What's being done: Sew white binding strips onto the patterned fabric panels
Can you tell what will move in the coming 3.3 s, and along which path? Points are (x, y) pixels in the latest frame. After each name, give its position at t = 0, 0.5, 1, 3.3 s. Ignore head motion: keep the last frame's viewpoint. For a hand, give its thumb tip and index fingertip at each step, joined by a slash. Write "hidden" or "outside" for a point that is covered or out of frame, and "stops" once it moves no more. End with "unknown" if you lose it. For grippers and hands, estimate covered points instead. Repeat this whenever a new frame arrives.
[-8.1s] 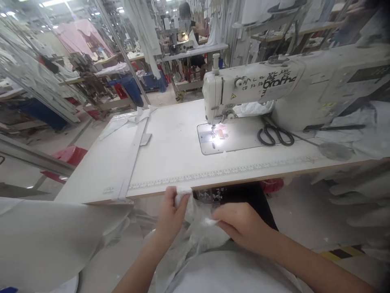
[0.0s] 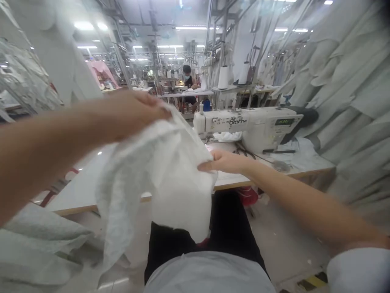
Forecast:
white leopard-patterned fabric panel: (160, 175) (162, 230) (169, 240) (135, 164)
right hand: (199, 171)/(197, 173) (213, 212)/(215, 211) (192, 213)/(191, 211) (178, 126)/(173, 125)

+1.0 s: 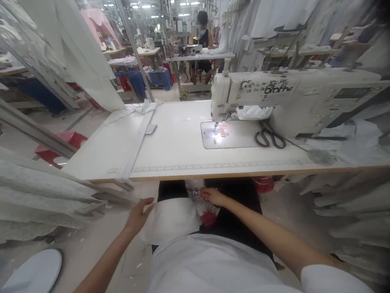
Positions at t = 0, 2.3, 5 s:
white leopard-patterned fabric panel: (174, 218) (129, 142) (190, 161)
left hand: (129, 203)/(119, 206) (158, 184)/(160, 167) unknown
right hand: (198, 195)/(198, 193) (189, 91)/(182, 90) unknown

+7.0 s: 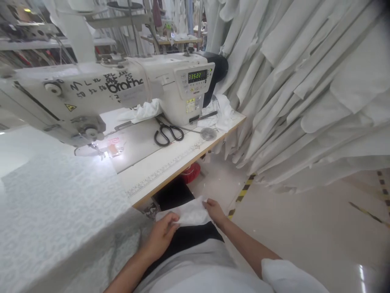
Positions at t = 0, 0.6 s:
left hand: (176, 224)/(178, 228) (164, 230)/(168, 222)
right hand: (202, 198)/(200, 199) (208, 178)/(211, 185)

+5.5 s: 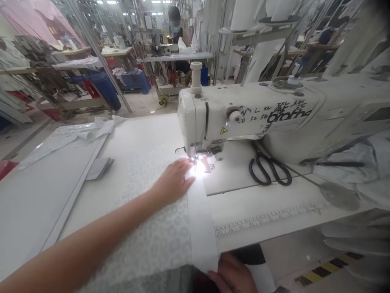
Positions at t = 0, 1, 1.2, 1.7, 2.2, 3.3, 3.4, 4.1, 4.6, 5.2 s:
white leopard-patterned fabric panel: (152, 224) (155, 232) (157, 238) (157, 236) (143, 217) (144, 209) (145, 198) (151, 227) (151, 231) (149, 232)
white binding strip: (202, 232) (205, 234) (205, 234) (205, 234) (200, 240) (195, 217) (196, 207) (209, 240) (211, 247) (211, 246)
left hand: (194, 176)/(196, 166) (190, 199)/(189, 179) (189, 197)/(189, 178) (193, 205)/(194, 185) (195, 220)/(196, 196) (186, 180)/(189, 161) (187, 279)/(206, 224) outside outside outside
right hand: (214, 271)/(207, 277) (220, 284)/outside (220, 285)/outside (224, 292)/(216, 288) outside (217, 216)/(201, 208) (233, 276)/(217, 269) outside outside outside

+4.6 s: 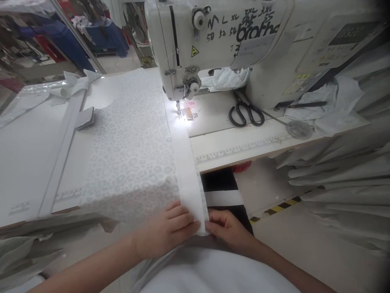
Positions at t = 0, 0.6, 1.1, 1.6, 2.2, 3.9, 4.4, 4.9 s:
white leopard-patterned fabric panel: (134, 155) (133, 158) (129, 159) (131, 131) (127, 129) (132, 141) (137, 152) (142, 150)
white binding strip: (187, 167) (188, 168) (187, 173) (177, 149) (173, 123) (130, 115) (125, 130) (127, 127)
left hand: (193, 229)/(203, 226) (191, 233)/(202, 228) (177, 176)/(182, 167) (173, 151)/(175, 133) (171, 150)/(180, 139) unknown
right hand: (202, 227)/(203, 235) (209, 222)/(210, 230) (207, 218)/(200, 228) (193, 180)/(188, 187) (183, 144)/(182, 151) (188, 124)/(182, 114) (188, 132)/(183, 127) (186, 132)/(179, 125)

